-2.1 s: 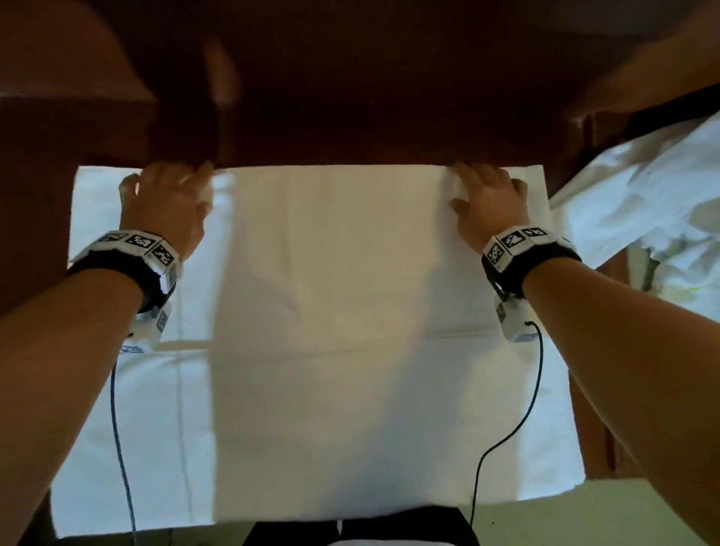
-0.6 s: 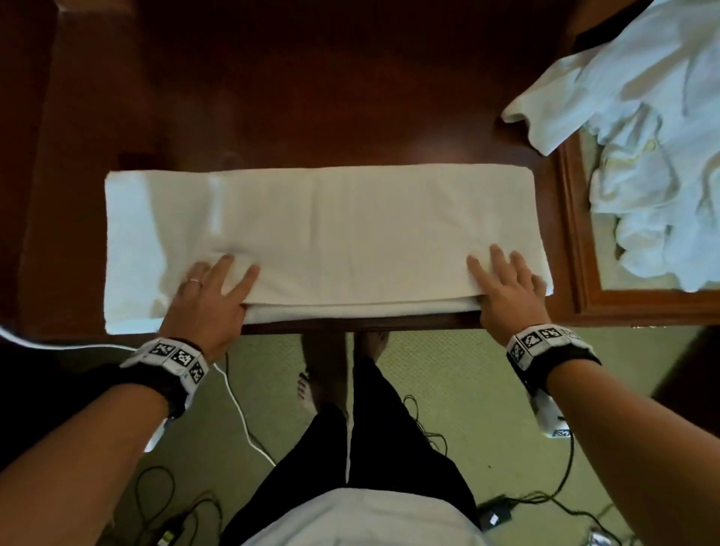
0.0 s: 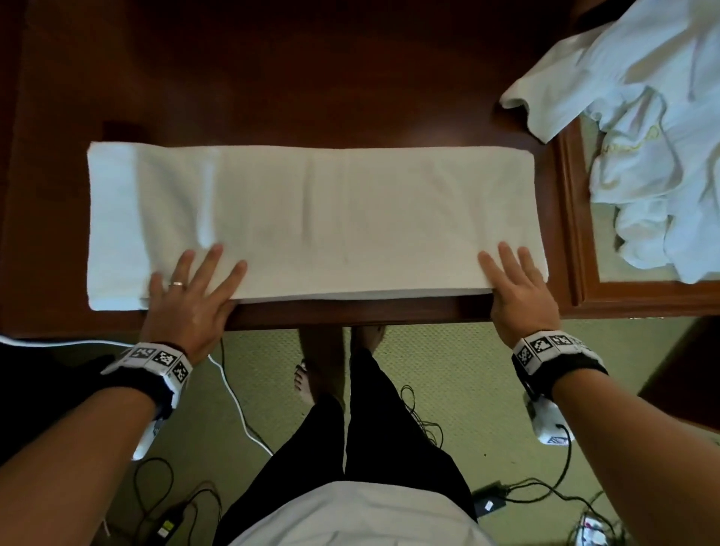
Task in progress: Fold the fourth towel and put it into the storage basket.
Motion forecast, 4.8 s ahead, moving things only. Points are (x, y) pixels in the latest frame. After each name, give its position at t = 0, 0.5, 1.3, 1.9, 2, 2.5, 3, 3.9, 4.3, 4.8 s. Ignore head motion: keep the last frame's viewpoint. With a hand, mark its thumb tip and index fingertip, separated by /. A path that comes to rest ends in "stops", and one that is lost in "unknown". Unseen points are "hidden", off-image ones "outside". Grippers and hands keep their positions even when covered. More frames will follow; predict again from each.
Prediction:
white hotel towel with gold lettering: (317, 223) (323, 227) (316, 228) (316, 228) (316, 228) (316, 228) (316, 228) (313, 233) (472, 114) (445, 165)
left hand: (233, 301)/(240, 266) (143, 310)/(157, 268) (226, 260)/(186, 215) (298, 249)/(270, 208) (298, 250)/(270, 209) (295, 248)/(266, 208) (348, 252)/(332, 203) (342, 252)/(327, 205) (317, 240)/(305, 226) (303, 201)/(296, 148)
right hand: (507, 295)/(486, 256) (460, 298)/(430, 260) (327, 261)/(342, 221) (490, 212)/(511, 182) (455, 219)/(468, 182) (524, 244)/(539, 230) (410, 224)/(409, 190) (494, 233)/(506, 232) outside (421, 251)/(422, 228)

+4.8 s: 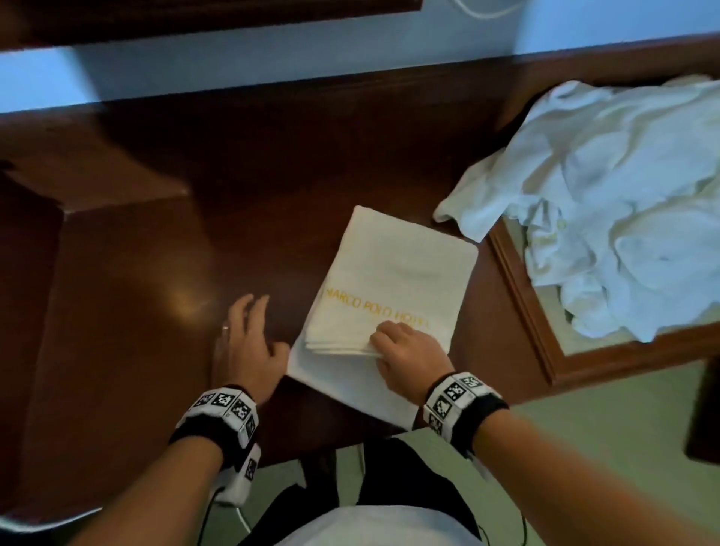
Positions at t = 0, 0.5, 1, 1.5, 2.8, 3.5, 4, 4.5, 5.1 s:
white hotel towel with gold lettering: (388, 298) (395, 307) (389, 315) (388, 318) (385, 326) (592, 296) outside outside outside
left hand: (279, 346)/(269, 303) (322, 369)/(337, 348) (305, 386)/(315, 376) (359, 364)/(360, 332) (353, 354)/(324, 340) (616, 297)/(596, 268) outside outside outside
right hand: (389, 367)/(384, 348) (449, 399)/(438, 376) (433, 425)/(431, 404) (398, 359)/(409, 334) (414, 360)/(433, 366) (718, 333)/outside outside outside outside

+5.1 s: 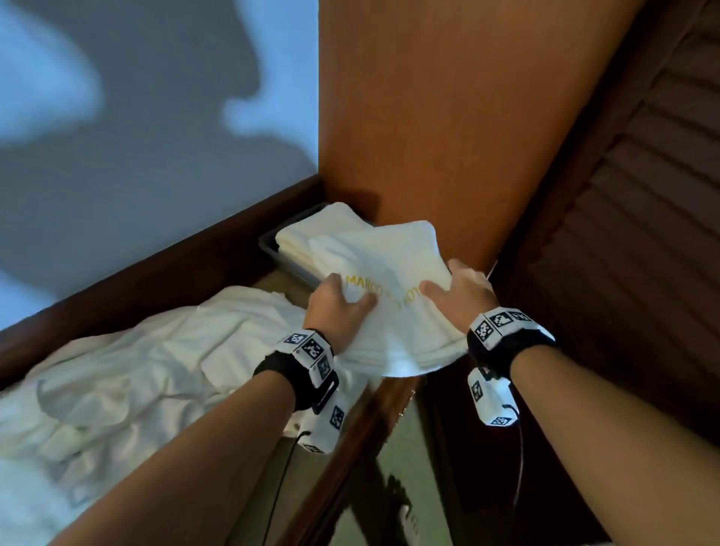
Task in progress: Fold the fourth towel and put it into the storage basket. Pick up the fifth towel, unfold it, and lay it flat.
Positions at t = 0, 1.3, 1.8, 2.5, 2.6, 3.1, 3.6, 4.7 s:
white hotel towel with gold lettering: (388, 295) (341, 262) (330, 260) (337, 243) stops
white hotel towel with gold lettering: hidden hidden hidden hidden hidden (18, 523) outside hidden
left hand: (373, 291)/(354, 293) (357, 247)/(326, 249) (330, 241)/(307, 223) (268, 262)/(254, 260) (227, 283)/(213, 283) outside outside unknown
right hand: (422, 283)/(441, 274) (397, 237)/(395, 224) (362, 252)/(359, 234) (362, 256)/(361, 248) (335, 265)/(338, 262) (124, 418)/(132, 410) (16, 482)/(10, 460) unknown

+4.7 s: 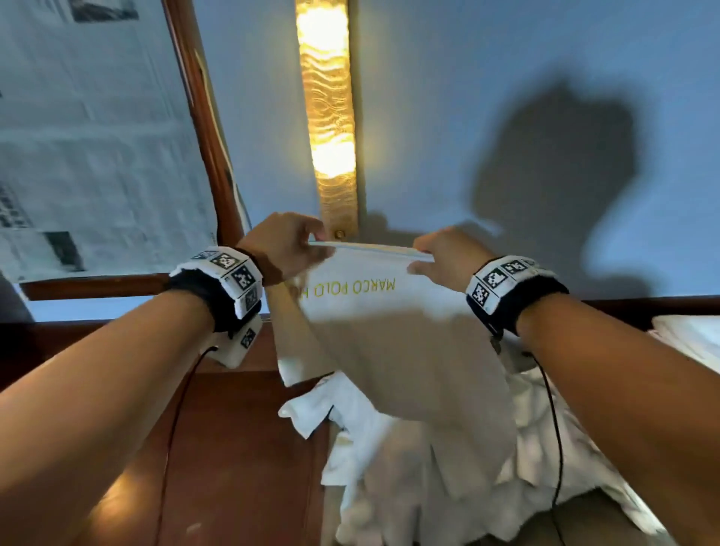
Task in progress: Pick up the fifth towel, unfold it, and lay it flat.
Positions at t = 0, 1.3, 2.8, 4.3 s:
white hotel towel with gold lettering: (399, 343) (328, 345) (269, 368) (50, 541)
left hand: (330, 249)/(321, 247) (288, 244)/(286, 257) (209, 239)/(208, 265) (64, 308)/(93, 357)
right hand: (409, 267)/(421, 263) (343, 279)/(358, 291) (410, 375)/(407, 379) (107, 313)/(148, 352)

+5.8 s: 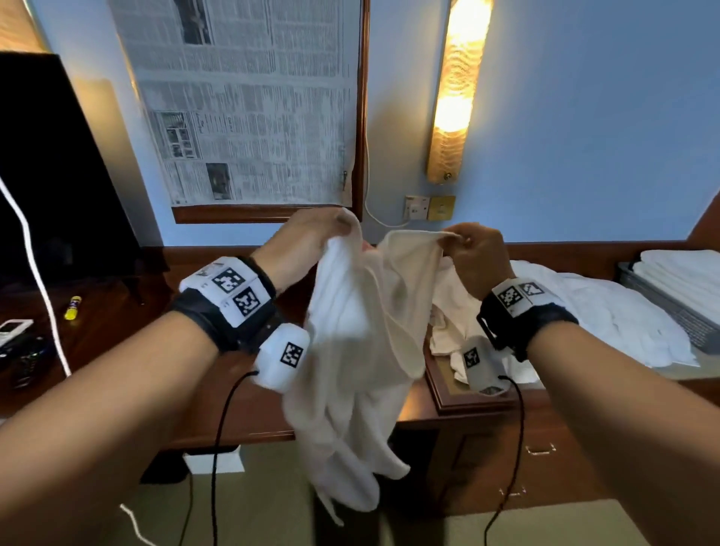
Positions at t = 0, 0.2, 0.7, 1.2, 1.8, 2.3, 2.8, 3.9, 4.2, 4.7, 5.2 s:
white hotel towel with gold lettering: (358, 355) (386, 399) (323, 313) (290, 314) (290, 365) (274, 353) (253, 366) (304, 376) (300, 390) (320, 410) (331, 372)
left hand: (352, 231)/(357, 248) (336, 217)/(341, 230) (294, 133)/(303, 125) (280, 132)/(272, 139) (288, 204)/(266, 230) (245, 217)/(241, 238) (114, 204)/(116, 221) (268, 252)/(263, 267) (247, 244)/(255, 254) (352, 305)/(346, 318) (316, 276)/(300, 294)
right hand: (442, 238)/(437, 241) (425, 178)/(414, 179) (317, 117)/(305, 117) (279, 120)/(259, 123) (284, 191)/(299, 200) (310, 348)/(313, 358) (438, 412)/(437, 414) (383, 426)/(391, 435) (458, 452)/(460, 459) (351, 325)/(350, 305) (329, 239)/(328, 248)

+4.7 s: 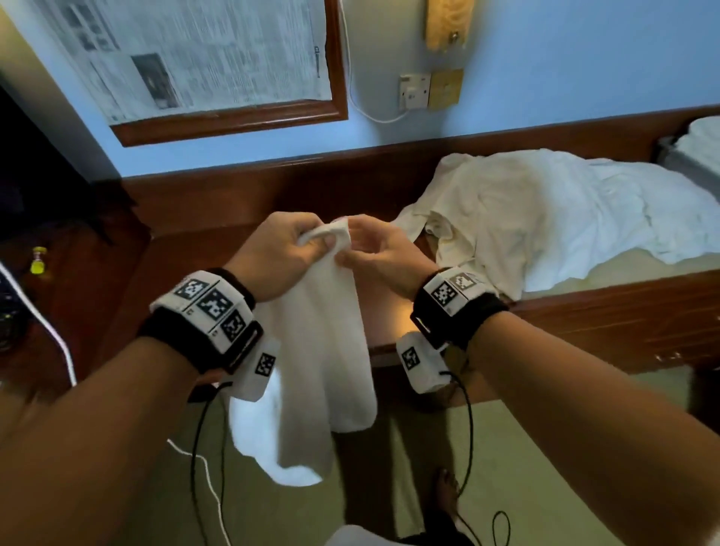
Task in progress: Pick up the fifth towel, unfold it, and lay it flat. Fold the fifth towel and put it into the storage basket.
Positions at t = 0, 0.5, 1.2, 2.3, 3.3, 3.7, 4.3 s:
white hotel towel with gold lettering: (309, 360) (313, 321) (345, 333) (317, 303) (278, 384) (269, 326) (258, 254)
left hand: (334, 234)/(328, 250) (278, 201)/(259, 227) (323, 232)/(325, 241) (204, 330)/(202, 338) unknown
right hand: (336, 257)/(333, 232) (286, 143)/(285, 158) (359, 203)/(349, 204) (372, 144)/(373, 155) (465, 278)/(462, 271) unknown

